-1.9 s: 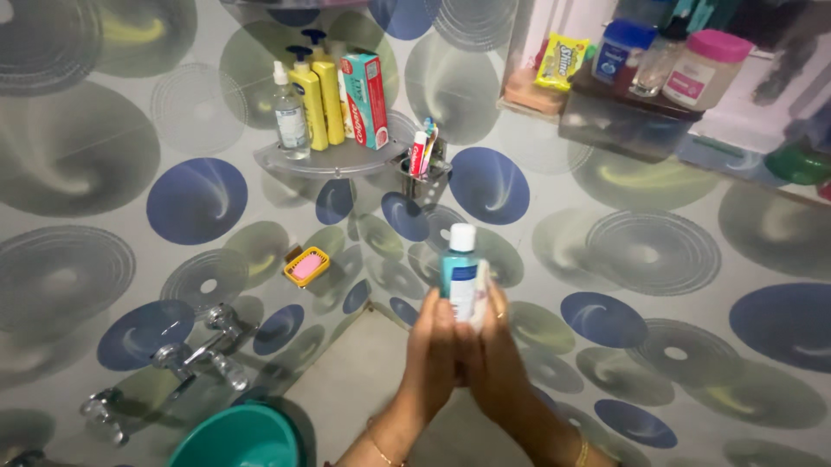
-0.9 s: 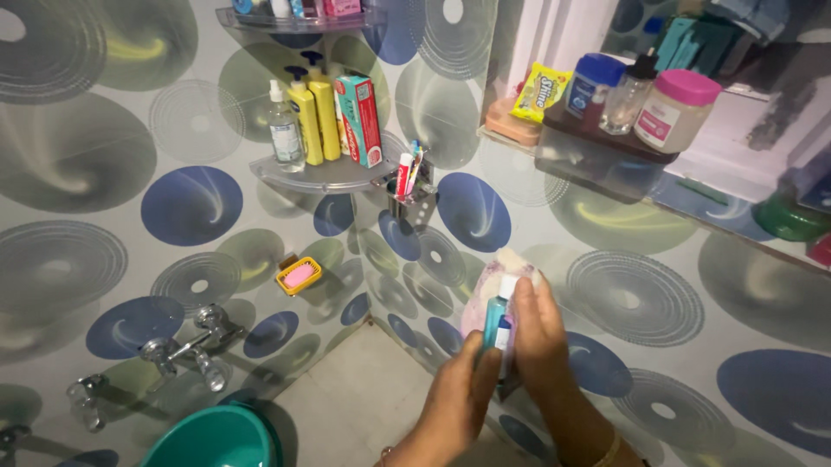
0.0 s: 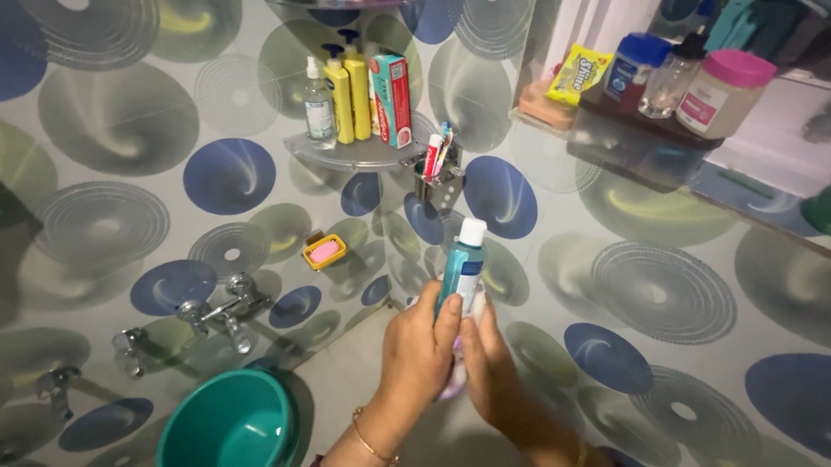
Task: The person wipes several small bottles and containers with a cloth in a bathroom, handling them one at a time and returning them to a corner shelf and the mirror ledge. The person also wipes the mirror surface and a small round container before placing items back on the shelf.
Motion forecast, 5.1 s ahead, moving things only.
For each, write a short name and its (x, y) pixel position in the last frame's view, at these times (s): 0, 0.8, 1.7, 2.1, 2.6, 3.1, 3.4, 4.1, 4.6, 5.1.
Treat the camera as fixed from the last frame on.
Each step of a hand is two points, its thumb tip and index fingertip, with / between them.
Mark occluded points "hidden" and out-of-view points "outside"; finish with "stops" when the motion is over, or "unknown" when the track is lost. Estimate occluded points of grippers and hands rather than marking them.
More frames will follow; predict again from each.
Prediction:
small teal bottle with white cap: (462, 270) (468, 290) (472, 311) (460, 302) (441, 312) (458, 323) (468, 326) (475, 332) (470, 335) (440, 321)
white and purple cloth: (467, 331) (464, 347) (441, 317) (432, 319) (461, 325) (474, 373) (493, 391) (498, 393) (489, 408) (467, 363)
left hand: (455, 302)/(451, 298) (454, 322)/(460, 317) (456, 332)/(474, 347) (439, 323)/(456, 344) (455, 317)/(432, 286) (451, 310)/(445, 295) (465, 314)/(460, 294) (503, 354)/(491, 315) (490, 345)/(477, 310) (463, 333)/(442, 293)
right hand: (472, 327)/(469, 285) (472, 319)/(470, 282) (491, 304)/(475, 281) (454, 337)/(454, 295) (450, 354)/(453, 310) (466, 368)/(463, 331) (485, 357)/(458, 326) (468, 364)/(475, 314) (466, 340)/(460, 320) (457, 345)/(454, 314)

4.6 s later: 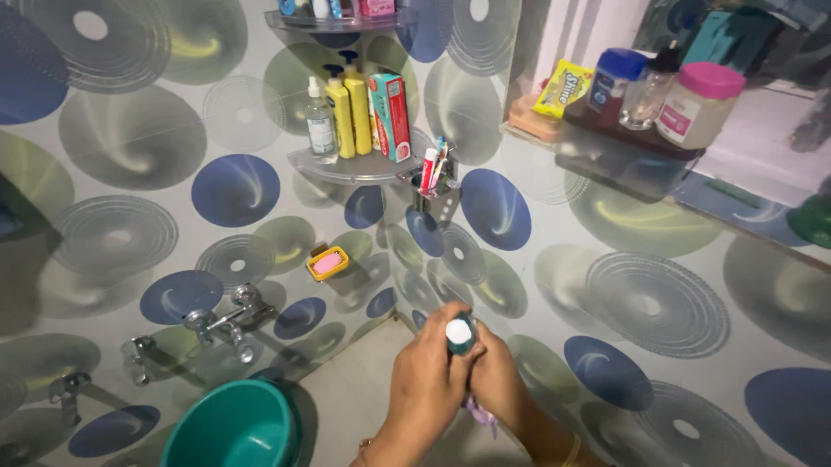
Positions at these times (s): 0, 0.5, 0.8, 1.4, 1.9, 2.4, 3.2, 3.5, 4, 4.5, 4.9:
small teal bottle with white cap: (460, 336) (429, 322) (414, 314) (391, 297) (371, 285) (364, 283) (355, 297) (345, 298) (346, 298) (351, 298) (351, 286)
white and purple cloth: (480, 410) (459, 365) (451, 367) (428, 349) (412, 331) (408, 327) (389, 336) (387, 348) (387, 350) (390, 349) (392, 323)
left hand: (477, 345)/(464, 310) (451, 333)/(430, 295) (432, 322)/(411, 289) (407, 307)/(389, 275) (387, 291)/(369, 261) (379, 290)/(364, 260) (368, 310)/(357, 276) (359, 309)/(350, 275) (358, 309)/(352, 277) (364, 307)/(357, 276) (348, 280)/(346, 251)
right hand: (458, 342)/(452, 322) (449, 348)/(446, 317) (441, 341)/(442, 321) (418, 322)/(420, 308) (407, 314)/(409, 303) (401, 313)/(405, 304) (378, 323)/(380, 318) (381, 334)/(390, 325) (381, 333)/(393, 321) (383, 331)/(392, 322) (388, 341)/(393, 321)

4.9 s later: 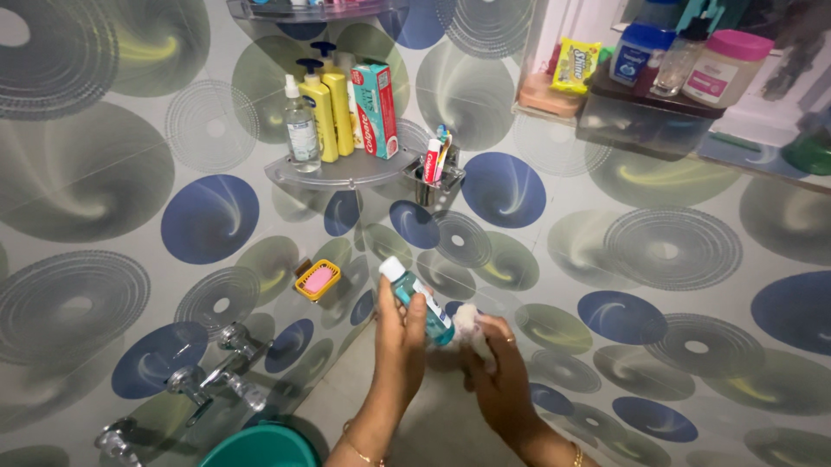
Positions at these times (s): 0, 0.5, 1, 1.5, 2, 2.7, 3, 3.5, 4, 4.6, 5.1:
small teal bottle with white cap: (419, 302) (418, 298) (412, 296) (420, 314) (433, 336) (430, 323) (401, 302) (447, 341) (469, 332) (474, 344) (474, 308)
white and purple cloth: (469, 332) (439, 323) (427, 336) (434, 311) (441, 289) (450, 299) (423, 352) (474, 334) (489, 313) (494, 316) (478, 335)
left hand: (420, 297)/(399, 266) (398, 294)/(416, 267) (392, 294)/(411, 268) (395, 299)/(430, 288) (406, 308)/(436, 294) (403, 307)/(426, 286) (377, 292)/(397, 280) (442, 303)/(456, 322) (480, 347)/(465, 314) (456, 331)/(476, 354) (431, 313)/(453, 324)
right hand: (470, 352)/(469, 329) (440, 384)/(442, 337) (423, 378)/(419, 349) (437, 331)/(435, 308) (447, 317)/(443, 297) (450, 324)/(451, 300) (432, 380)/(428, 367) (471, 318)/(461, 298) (496, 290)/(477, 288) (502, 301)/(485, 290) (463, 326)/(465, 321)

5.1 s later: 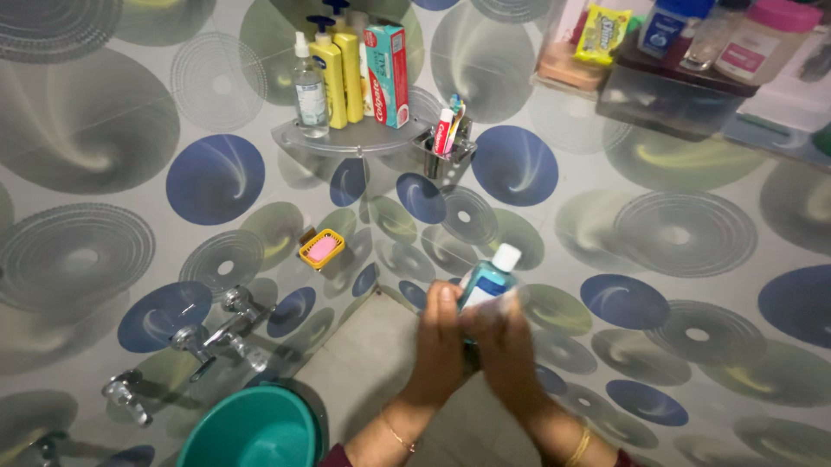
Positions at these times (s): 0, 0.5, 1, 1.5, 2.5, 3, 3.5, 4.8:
small teal bottle with white cap: (486, 288) (438, 279) (403, 223) (379, 113) (377, 114) outside outside outside
white and purple cloth: (488, 315) (445, 321) (421, 270) (417, 214) (422, 181) (429, 54) (411, 7) (414, 46)
left hand: (443, 290)/(464, 303) (414, 291)/(415, 302) (408, 242)/(394, 217) (382, 126)/(371, 104) (387, 126)/(371, 110) outside outside outside
right hand: (474, 306)/(476, 301) (431, 307)/(431, 306) (410, 263)/(408, 222) (407, 198)/(406, 202) (418, 176)/(418, 173) (440, 22)/(430, 30) outside (406, 10)/(404, 19)

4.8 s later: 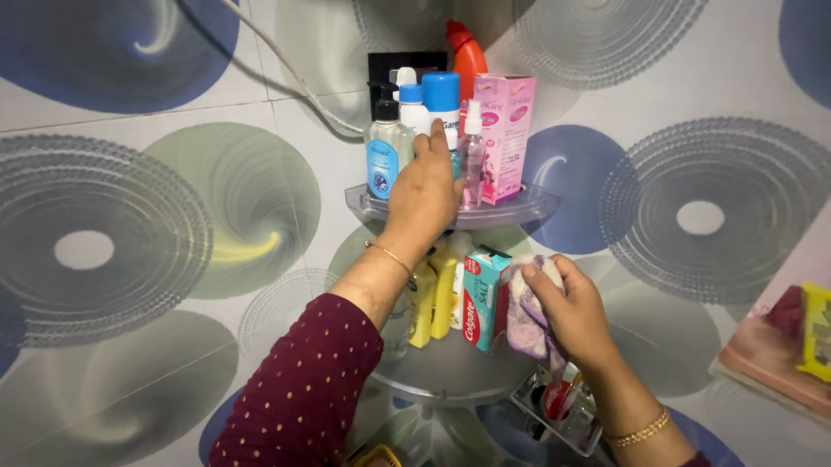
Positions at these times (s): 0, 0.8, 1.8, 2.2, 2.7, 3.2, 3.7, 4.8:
white and purple cloth: (534, 311) (582, 344) outside outside outside outside outside outside
left hand: (462, 184)/(435, 119) (577, 376)/(570, 319) outside outside outside outside outside outside
right hand: (529, 270)/(523, 272) (613, 342)/(568, 340) outside outside outside outside outside outside

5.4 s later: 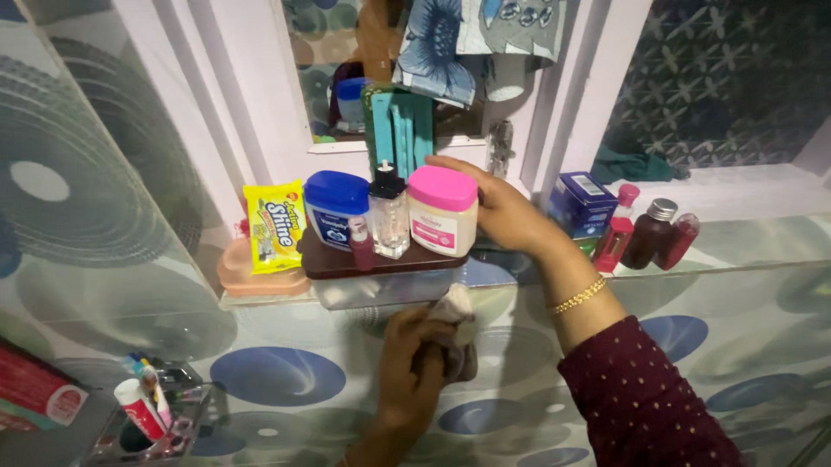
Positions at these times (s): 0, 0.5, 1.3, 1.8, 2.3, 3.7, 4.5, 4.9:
white and purple cloth: (453, 331) (450, 317) (538, 418) (615, 425) (695, 438) (723, 441) (721, 435) (671, 426)
small round cream jar: hidden hidden (530, 314) (598, 340) (702, 360) (738, 347) (748, 320) (723, 252)
small round white lid: hidden hidden (544, 305) (616, 338) (727, 353) (753, 241) (793, 248) hidden
left hand: (431, 351)/(443, 335) (424, 335)/(435, 316) (511, 349)/(520, 317) (591, 336)/(609, 320) (706, 410)/(676, 340) (719, 344)/(737, 322) (701, 327)/(713, 309) (656, 334)/(662, 325)
right hand: (448, 207)/(433, 162) (447, 200)/(434, 176) (541, 334)/(561, 307) (608, 363)/(616, 325) (728, 385)/(699, 336) (751, 248)/(764, 233) (747, 344)/(795, 274) (703, 265)/(763, 220)

